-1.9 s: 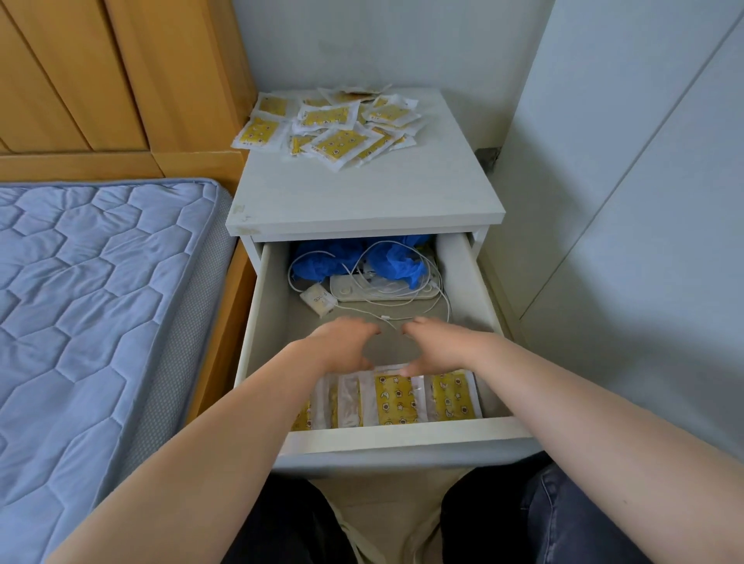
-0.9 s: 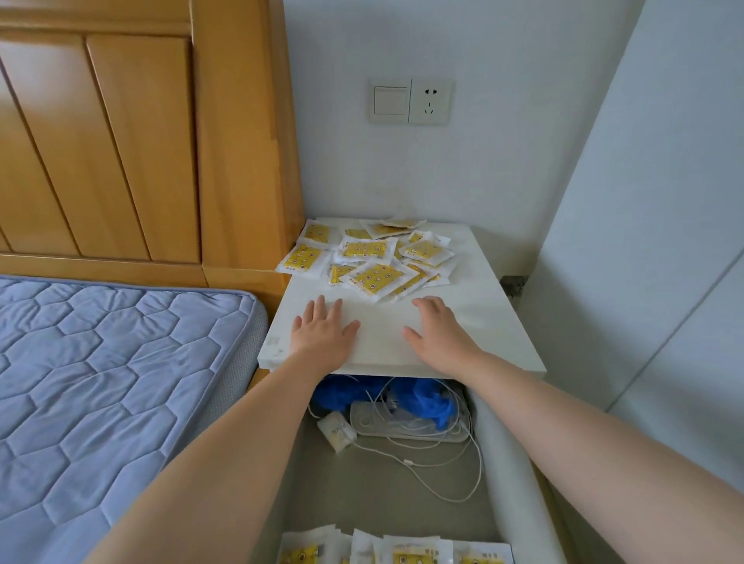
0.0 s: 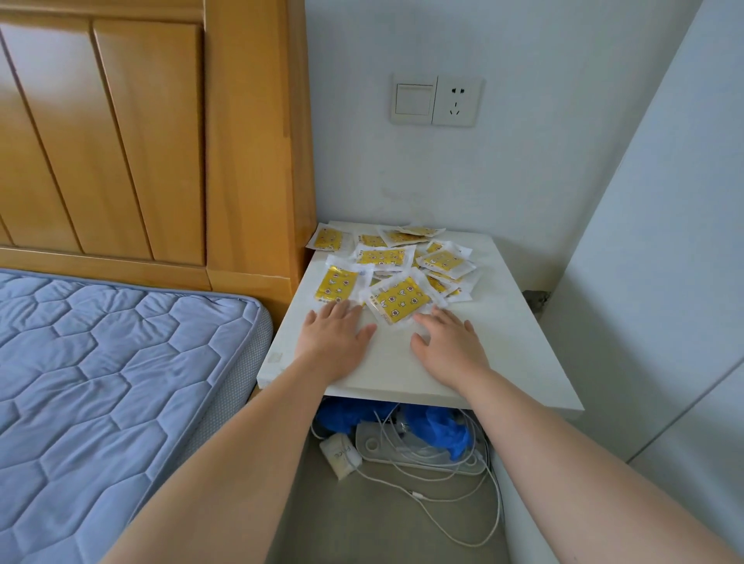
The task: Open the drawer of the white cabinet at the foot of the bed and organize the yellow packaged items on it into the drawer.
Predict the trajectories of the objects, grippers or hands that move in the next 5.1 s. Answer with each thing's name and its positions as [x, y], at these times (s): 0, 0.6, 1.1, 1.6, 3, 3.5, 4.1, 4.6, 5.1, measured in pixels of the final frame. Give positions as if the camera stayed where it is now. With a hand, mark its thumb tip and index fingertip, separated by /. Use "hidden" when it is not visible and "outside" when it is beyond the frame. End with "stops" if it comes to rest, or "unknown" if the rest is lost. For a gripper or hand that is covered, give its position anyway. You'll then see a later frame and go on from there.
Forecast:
bunch of yellow packets: [400, 299] [414, 332] [429, 341] [435, 342] [469, 326] [450, 333] [465, 358] [469, 352] [472, 353]
bunch of yellow packets: [338, 284] [352, 297] [332, 306] [365, 321] [352, 327] [348, 330] [361, 325] [363, 338] [370, 337]
left hand: [370, 319]/[359, 301] [371, 329]/[361, 302] [353, 313]/[334, 285] [376, 329]/[371, 306] [391, 341]/[393, 314] [390, 343]/[386, 322] [353, 327]/[345, 295] [380, 360]/[374, 305] [386, 360]/[372, 311]
right hand: [416, 331]/[414, 310] [417, 309]/[417, 288] [417, 304]/[402, 285] [438, 319]/[431, 303] [453, 323]/[469, 312] [431, 296]/[461, 297] [451, 344]/[472, 338] [457, 339]/[464, 331] [461, 339]/[470, 332]

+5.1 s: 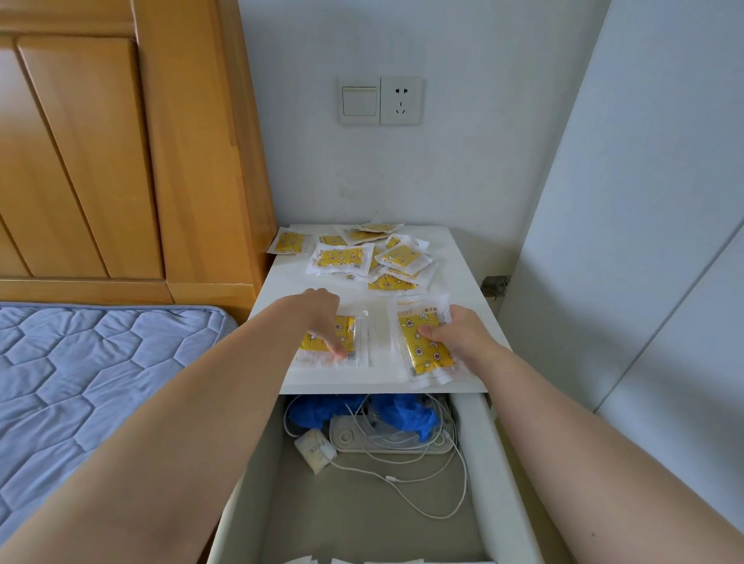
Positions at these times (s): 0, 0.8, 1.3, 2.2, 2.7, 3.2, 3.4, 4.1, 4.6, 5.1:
bunch of yellow packets: [425, 341] [435, 345] [454, 447] outside outside stops
bunch of yellow packets: [332, 335] [364, 346] [383, 429] [310, 480] [317, 499] [356, 553] outside outside outside outside
left hand: [348, 355]/[334, 309] [362, 326]/[352, 335] [386, 403]/[376, 395] [323, 456]/[311, 441] [331, 476]/[321, 457] [363, 520]/[357, 492] [309, 509]/[334, 497] outside outside outside/[338, 534]
right hand: [417, 328]/[425, 321] [428, 326]/[436, 317] [444, 400]/[453, 385] [334, 559]/[346, 560] [374, 511]/[371, 511] [382, 498]/[385, 500] [403, 507]/[405, 511] outside outside outside/[368, 520]

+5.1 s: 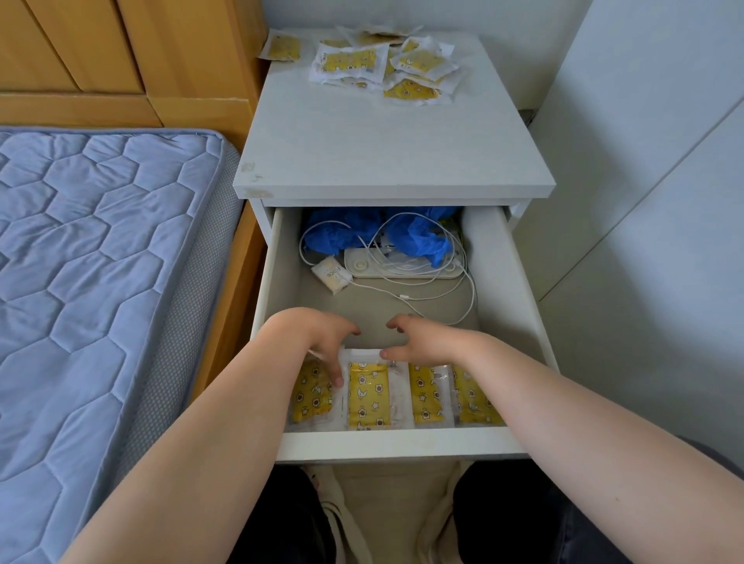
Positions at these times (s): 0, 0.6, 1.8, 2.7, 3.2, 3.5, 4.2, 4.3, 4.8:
bunch of yellow packets: [423, 60] [423, 60] [417, 53] [423, 107] [459, 124] [466, 135] [464, 127] [459, 131] [460, 142]
bunch of yellow packets: [410, 90] [410, 90] [410, 90] [427, 130] [455, 179] [457, 185] [465, 182] stops
bunch of yellow packets: [350, 62] [350, 62] [350, 62] [367, 90] [385, 127] [386, 128] [390, 114] stops
yellow packet: [284, 48] [284, 48] [289, 40] [297, 67] [308, 102] [302, 109] stops
small pile of yellow packets: [378, 37] [378, 37] [378, 37] [378, 49] [393, 79] [391, 87] stops
left hand: [339, 384]/[359, 328] [391, 224]/[402, 215] [325, 45]/[305, 23] [354, 79]/[351, 71] [375, 119]/[367, 106] [371, 122]/[359, 104] [372, 114]/[356, 94] stops
right hand: [378, 353]/[385, 318] [433, 236]/[422, 224] [408, 37]/[420, 16] [381, 67]/[383, 58] [402, 105]/[402, 92] [400, 103]/[398, 100] [449, 161]/[470, 116] [448, 152]/[464, 115] [453, 110]/[498, 137]

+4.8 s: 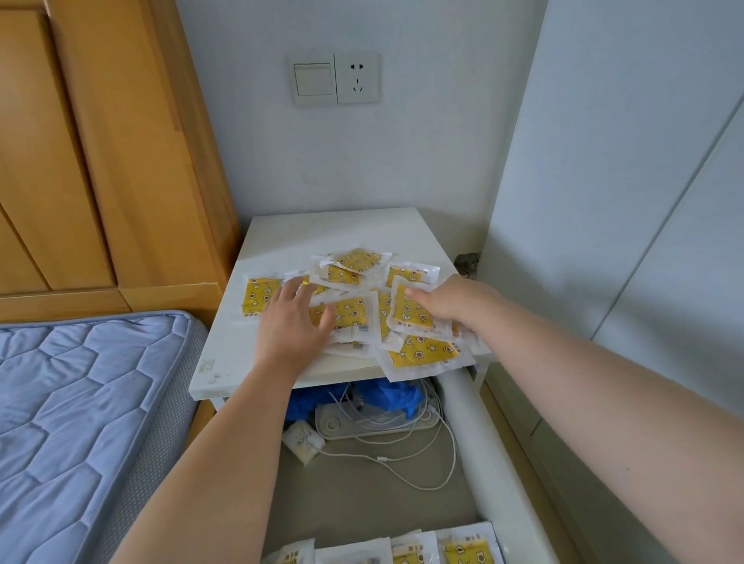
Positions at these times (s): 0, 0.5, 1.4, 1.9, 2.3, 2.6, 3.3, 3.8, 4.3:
bunch of yellow packets: [415, 308] [439, 312] [453, 304] [485, 295] [466, 307] [460, 316] [464, 319] [464, 430] [436, 467]
bunch of yellow packets: [423, 351] [423, 351] [439, 357] [455, 356] [362, 334] [350, 339] [364, 342] [363, 419] [365, 463]
left hand: [329, 302]/[314, 284] [330, 304]/[316, 284] [439, 367]/[433, 331] [454, 348]/[443, 343] [364, 328]/[356, 321] [352, 331]/[333, 321] [360, 334]/[351, 313] [360, 429]/[355, 414] [365, 474]/[365, 459]
right hand: [402, 289]/[447, 301] [424, 317]/[455, 307] [432, 312]/[453, 300] [464, 308]/[472, 301] [452, 313]/[447, 305] [443, 319]/[450, 310] [449, 322]/[457, 308] [439, 422]/[446, 402] [422, 458]/[416, 430]

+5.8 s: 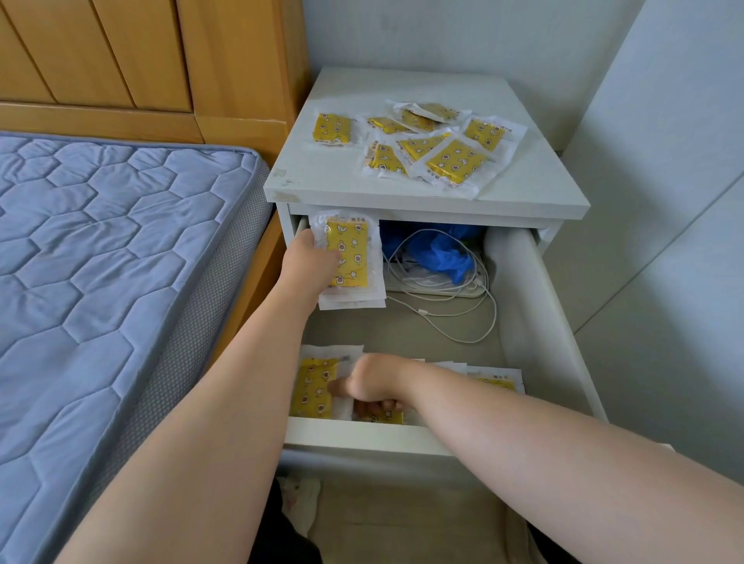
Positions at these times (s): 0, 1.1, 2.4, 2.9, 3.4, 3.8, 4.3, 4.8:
bunch of yellow packets: [316, 386] [338, 378] stops
bunch of yellow packets: [348, 255] [420, 323] [379, 396] [384, 387] stops
bunch of yellow packets: [455, 162] [455, 162] [455, 162] [455, 162] [455, 162] [455, 162] [457, 163] [462, 183]
left hand: [333, 248]/[335, 234] [394, 323]/[395, 294] [345, 407]/[340, 377] [361, 364]/[377, 318] [397, 250]/[407, 245] [384, 205]/[396, 170] [393, 215]/[380, 161] [362, 189]/[362, 151]
right hand: [328, 383]/[362, 406] [437, 299]/[435, 295] [373, 412]/[375, 372] [397, 344]/[402, 326] [441, 269]/[436, 260] [455, 210]/[456, 183] [446, 214]/[460, 157] [497, 197]/[476, 177]

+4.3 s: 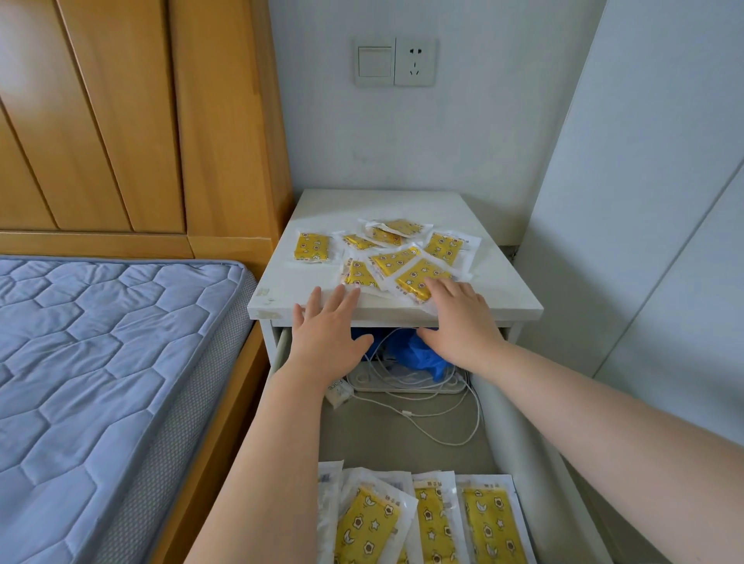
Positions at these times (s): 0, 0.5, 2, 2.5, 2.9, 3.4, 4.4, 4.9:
bunch of yellow packets: [422, 279] [429, 295] [392, 261] [401, 217] [475, 257] [474, 257] stops
bunch of yellow packets: [359, 274] [359, 274] [361, 279] [368, 279] [378, 273] [366, 279] [321, 256] [343, 288]
left hand: [369, 326]/[355, 278] [338, 306]/[338, 272] [363, 299]/[353, 271] [364, 307]/[353, 275] [369, 266]/[362, 247] [374, 287]/[360, 260] [325, 228]/[310, 237] [355, 260]/[320, 261]
right hand: [417, 322]/[425, 271] [461, 305]/[441, 287] [397, 279]/[385, 247] [391, 244]/[401, 231] [460, 243]/[463, 246] [463, 242]/[467, 242] [457, 244]/[462, 244] [457, 245]/[462, 244]

